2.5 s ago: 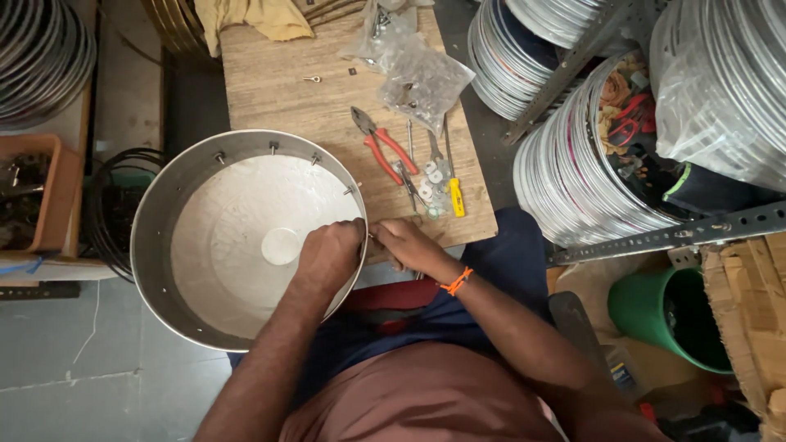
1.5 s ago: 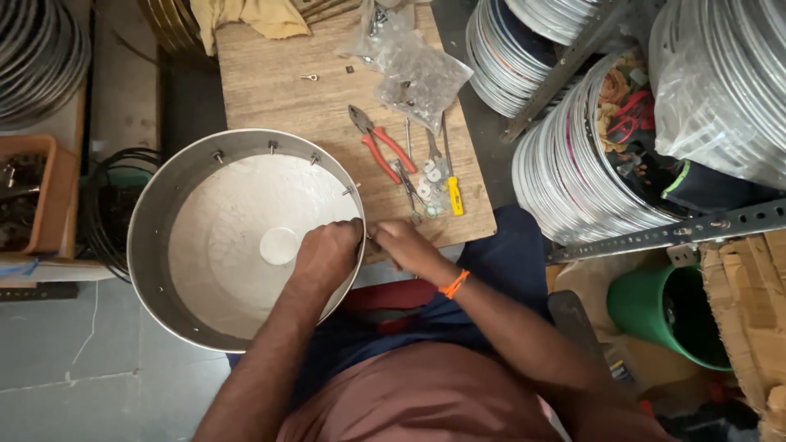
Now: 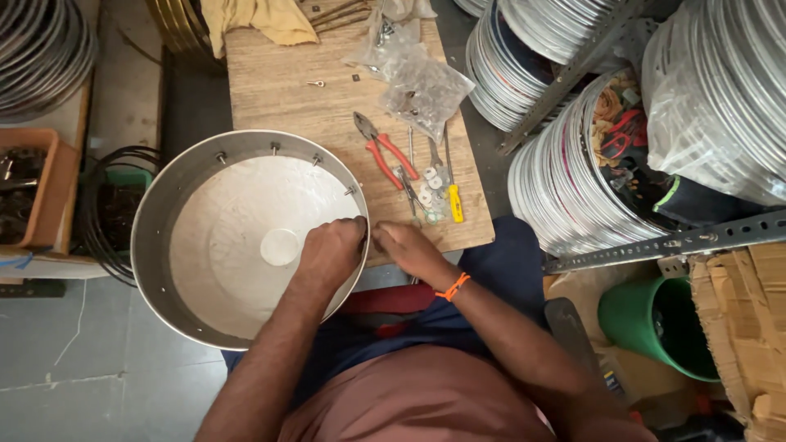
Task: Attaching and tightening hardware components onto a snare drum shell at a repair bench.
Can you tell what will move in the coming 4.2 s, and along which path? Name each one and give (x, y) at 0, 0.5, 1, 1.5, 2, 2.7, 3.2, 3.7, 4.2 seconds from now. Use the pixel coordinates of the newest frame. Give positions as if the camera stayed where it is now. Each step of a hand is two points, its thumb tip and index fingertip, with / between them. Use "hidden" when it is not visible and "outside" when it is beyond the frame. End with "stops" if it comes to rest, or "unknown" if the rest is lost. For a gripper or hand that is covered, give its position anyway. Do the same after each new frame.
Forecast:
left hand: (357, 239)/(357, 236) (357, 238)/(358, 236) (352, 243)/(356, 236) (330, 237)/(353, 227) (336, 238)/(353, 227) (338, 231)/(356, 221) (342, 231)/(352, 225) (357, 241)/(355, 235) (357, 245)/(356, 239)

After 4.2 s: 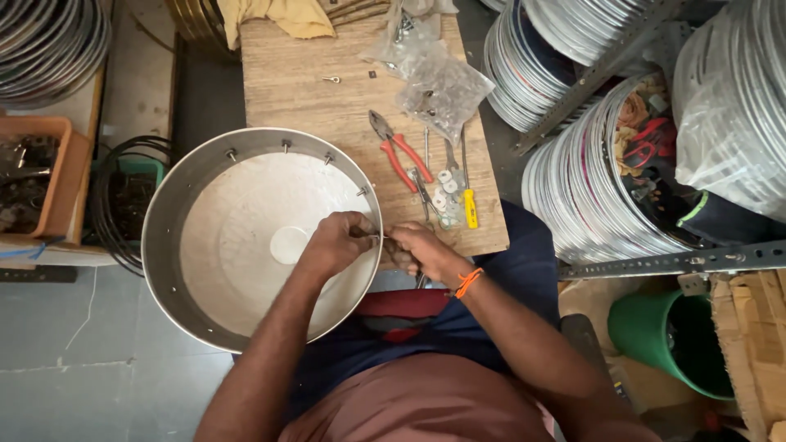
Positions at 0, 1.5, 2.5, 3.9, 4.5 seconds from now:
metal snare drum shell: (263, 239) (261, 239) (257, 227) (265, 218) (266, 224)
small metal eye bolt: (383, 237) (381, 235) (364, 176) stops
small dark square nut: (373, 237) (373, 235) (362, 177) stops
clear plastic bag of bolts: (446, 95) (446, 95) (446, 95) (433, 83) (431, 84)
left hand: (372, 242)/(370, 235) (373, 239)/(373, 229) (365, 274)/(356, 269) (362, 284)/(359, 277) (359, 284)/(359, 272)
right hand: (390, 228)/(393, 244) (383, 226)/(391, 249) (459, 198)/(462, 197) (429, 122)/(413, 108) (428, 93)/(433, 89)

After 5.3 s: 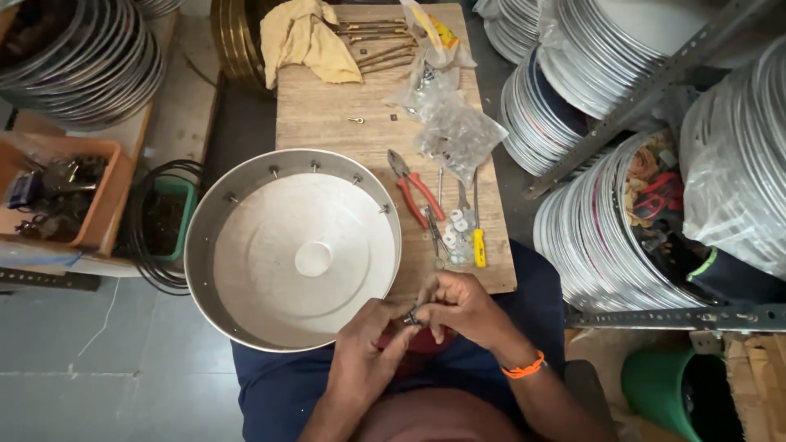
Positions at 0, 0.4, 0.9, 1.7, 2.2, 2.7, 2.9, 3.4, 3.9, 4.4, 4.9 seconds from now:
small dark square nut: (408, 319) (401, 315) (400, 314) (410, 309) stops
left hand: (414, 331)/(408, 307) (403, 326)/(401, 304) (411, 323)/(405, 307) (414, 322)/(410, 305) (411, 319)/(408, 305) (412, 317)/(409, 305) (411, 315)/(408, 306) (408, 313)/(407, 305) stops
right hand: (421, 313)/(423, 306) (432, 301)/(425, 300) (429, 310)/(427, 306) (430, 312)/(427, 302) (429, 308)/(426, 296) (433, 303)/(425, 293) (428, 311)/(424, 296) (427, 307)/(423, 295) (429, 306)/(422, 289) (425, 304)/(417, 306) (422, 307)/(416, 305)

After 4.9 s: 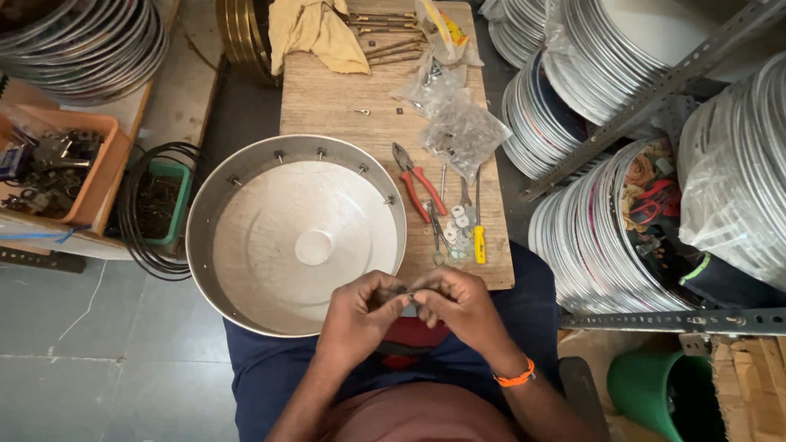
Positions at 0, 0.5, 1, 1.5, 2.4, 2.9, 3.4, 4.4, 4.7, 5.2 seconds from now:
small metal eye bolt: (415, 296) (421, 289) (473, 245) (471, 262) (467, 291) (459, 296) (452, 302) (451, 306) (447, 310) (441, 286)
small dark square nut: (408, 296) (407, 291) hidden hidden (424, 310) hidden hidden hidden hidden hidden
white round washer: hidden hidden hidden hidden hidden (429, 312) (430, 310) (439, 307) (440, 312) (440, 283)
left hand: (404, 299)/(403, 294) (403, 297)/(402, 295) (408, 318)/(417, 319) (413, 335)/(424, 343) (431, 320)/(432, 317) (425, 314)/(423, 321) (422, 310)/(421, 320) (434, 307)/(425, 319) (436, 310)/(429, 314) (436, 321)/(430, 320)
right hand: (421, 296)/(416, 294) (421, 295)/(420, 287) (475, 248)/(473, 244) (468, 244)/(466, 235) (442, 288)/(442, 286) (434, 308)/(436, 308) (459, 303)/(452, 297) (459, 311)/(459, 305) (449, 316)/(455, 307) (448, 287)/(446, 280)

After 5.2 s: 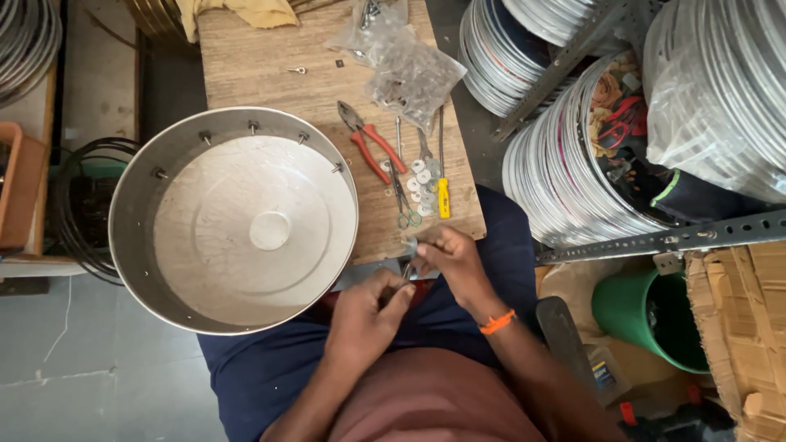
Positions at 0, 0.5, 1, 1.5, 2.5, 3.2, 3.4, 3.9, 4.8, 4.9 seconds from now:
metal snare drum shell: (233, 220) (233, 220) (233, 220) (233, 220) (248, 226) stops
small metal eye bolt: (413, 249) (385, 211) (373, 216) (371, 216) (373, 221) stops
white round washer: (411, 247) (390, 212) hidden hidden hidden hidden hidden hidden hidden hidden
left hand: (406, 289)/(400, 289) (280, 278)/(278, 231) (305, 218)/(312, 212) (310, 219)/(319, 210) (358, 226)/(356, 223) (354, 227)/(358, 218) (356, 226)/(360, 220) (357, 226)/(360, 220) stops
right hand: (420, 249)/(417, 242) (394, 216)/(391, 207) (380, 221)/(380, 216) (379, 221)/(380, 213) (376, 224)/(378, 219) (375, 221)/(375, 219) (375, 228)/(374, 218) (376, 215)/(382, 237) stops

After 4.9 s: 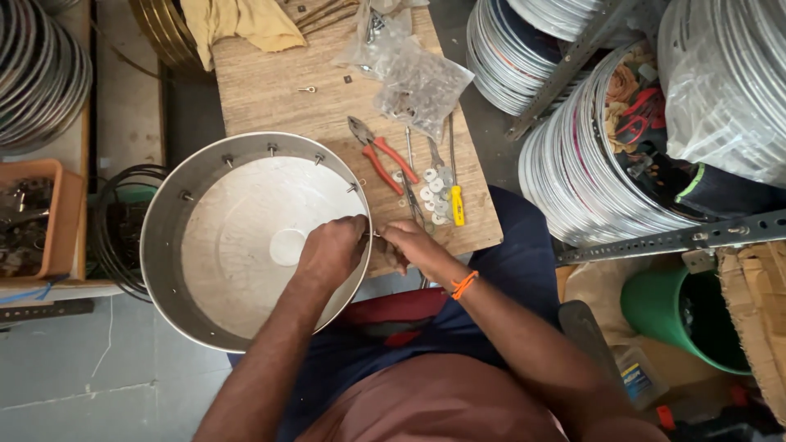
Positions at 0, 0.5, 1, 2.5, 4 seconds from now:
left hand: (365, 240)/(361, 234) (369, 238)/(363, 233) (368, 238)/(364, 233) (348, 237)/(360, 230) (346, 230)/(364, 226)
right hand: (381, 230)/(384, 248) (381, 234)/(388, 245) (382, 239)/(392, 231) (384, 242)/(390, 239) (381, 240)/(387, 240)

